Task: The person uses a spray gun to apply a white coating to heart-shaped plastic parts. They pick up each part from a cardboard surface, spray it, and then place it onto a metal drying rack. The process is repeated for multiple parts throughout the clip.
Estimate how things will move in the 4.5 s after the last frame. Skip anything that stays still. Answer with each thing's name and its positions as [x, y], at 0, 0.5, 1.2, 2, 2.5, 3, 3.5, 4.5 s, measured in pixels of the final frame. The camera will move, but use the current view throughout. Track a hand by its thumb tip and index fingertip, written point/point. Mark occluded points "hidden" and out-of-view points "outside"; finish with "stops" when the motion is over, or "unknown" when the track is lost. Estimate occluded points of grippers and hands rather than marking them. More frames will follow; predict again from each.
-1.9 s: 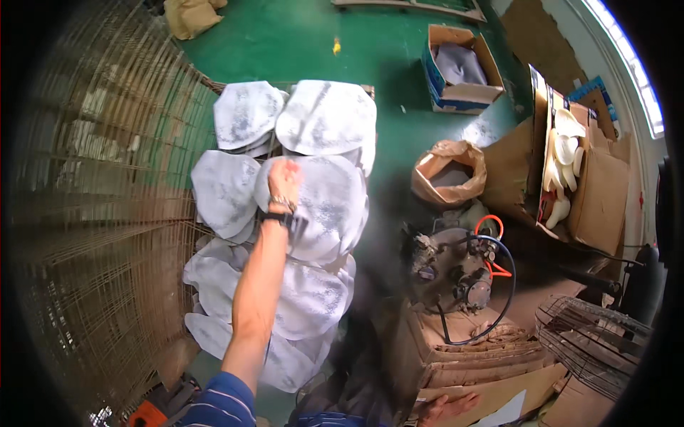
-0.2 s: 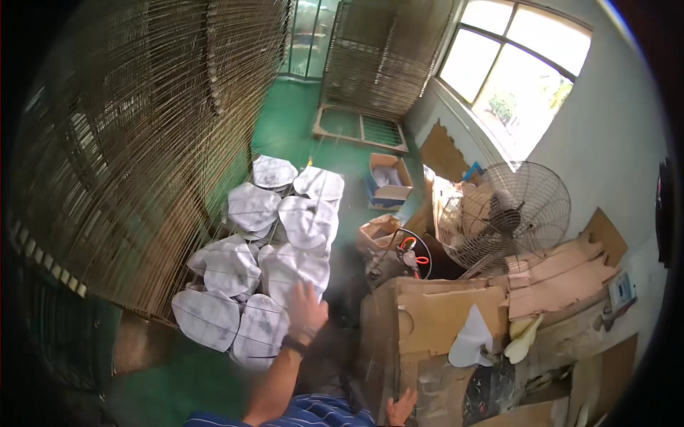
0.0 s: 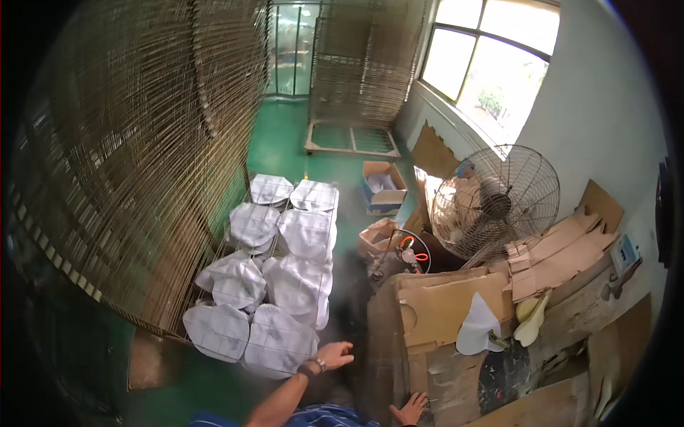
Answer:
left hand: [353, 358]/[351, 347] [349, 379]/[348, 375] [364, 387]/[363, 385] [386, 399]/[390, 388] [393, 402]/[397, 401] [284, 322]/[296, 305] [335, 349]/[339, 340] outside
right hand: [391, 407]/[417, 394] [398, 413]/[419, 394] [386, 368]/[388, 362] [312, 346]/[307, 353] [314, 350]/[313, 347] [310, 404]/[311, 370] [311, 414]/[322, 398] outside

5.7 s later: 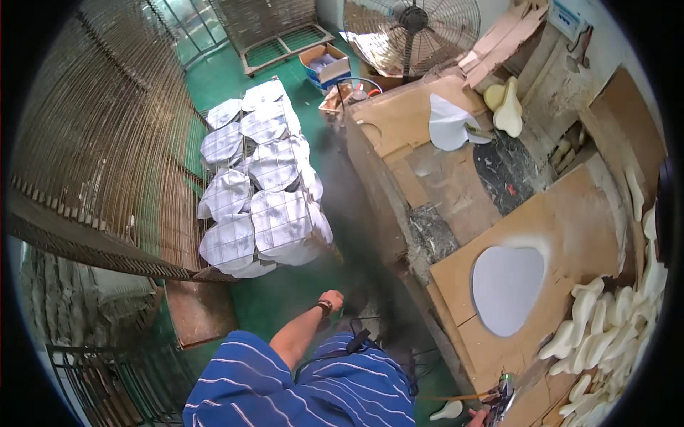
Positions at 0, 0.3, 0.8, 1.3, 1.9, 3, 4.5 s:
metal spray gun: [501, 397] [511, 405] outside [532, 415] [518, 426] [534, 411] [536, 415]
left hand: [340, 301]/[342, 299] [371, 294]/[379, 289] [397, 302]/[399, 301] [346, 300]/[350, 299] [373, 302]/[374, 300] [365, 302]/[368, 302] [374, 306]/[374, 307]
right hand: [479, 408]/[498, 401] [491, 414]/[509, 399] outside/[501, 424] [495, 419]/[518, 405] outside/[501, 420] [502, 415]/[521, 402] [504, 423]/[529, 409]

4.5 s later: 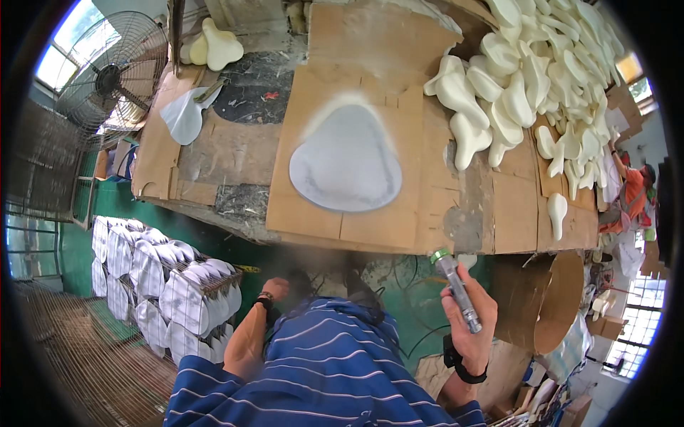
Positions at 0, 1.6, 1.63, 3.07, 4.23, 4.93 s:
metal spray gun: [455, 288] [447, 305] [442, 311] [444, 307] [452, 227] [352, 215]
gray-white heart-shaped saddle cover: [346, 162] [346, 162] [346, 162] [355, 159] [337, 157] [44, 301]
left hand: [287, 285]/[289, 284] [284, 281]/[287, 276] [285, 280]/[288, 275] [296, 187]/[295, 186] [329, 174]/[330, 162] [157, 251]/[151, 226]
right hand: [445, 302]/[460, 266] [436, 325]/[449, 293] [435, 325]/[448, 294] [434, 321]/[449, 290] [440, 237]/[442, 223] [351, 235]/[362, 230]

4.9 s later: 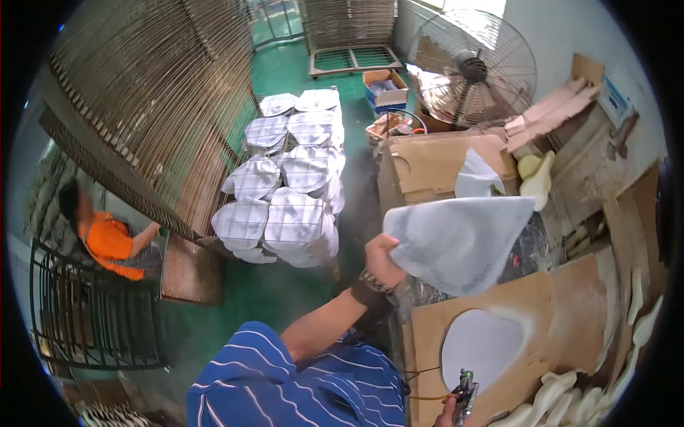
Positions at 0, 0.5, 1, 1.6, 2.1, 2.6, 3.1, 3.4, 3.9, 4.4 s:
metal spray gun: [464, 396] [444, 348] [430, 290] [485, 265] hidden hidden hidden hidden hidden hidden
gray-white heart-shaped saddle cover: [460, 241] [248, 221] [277, 159] [261, 137] [220, 115] [261, 134] [274, 120] [235, 126] [238, 122] [241, 131]
left hand: [394, 241]/[414, 226] [294, 263]/[302, 247] [275, 220]/[271, 222] [279, 207]/[277, 209] [294, 196]/[293, 186] [312, 201]/[314, 198] [296, 194]/[298, 193] [302, 159]/[305, 164] [296, 167]/[291, 163] [295, 175]/[296, 183]
right hand: [451, 402]/[452, 403] [434, 352]/[442, 347] [420, 296]/[428, 291] [471, 269]/[482, 264] [453, 245]/[465, 244] [460, 264]/[473, 261] [463, 256]/[479, 242] [402, 188]/[405, 166] [382, 173]/[381, 156] [392, 181]/[396, 166]

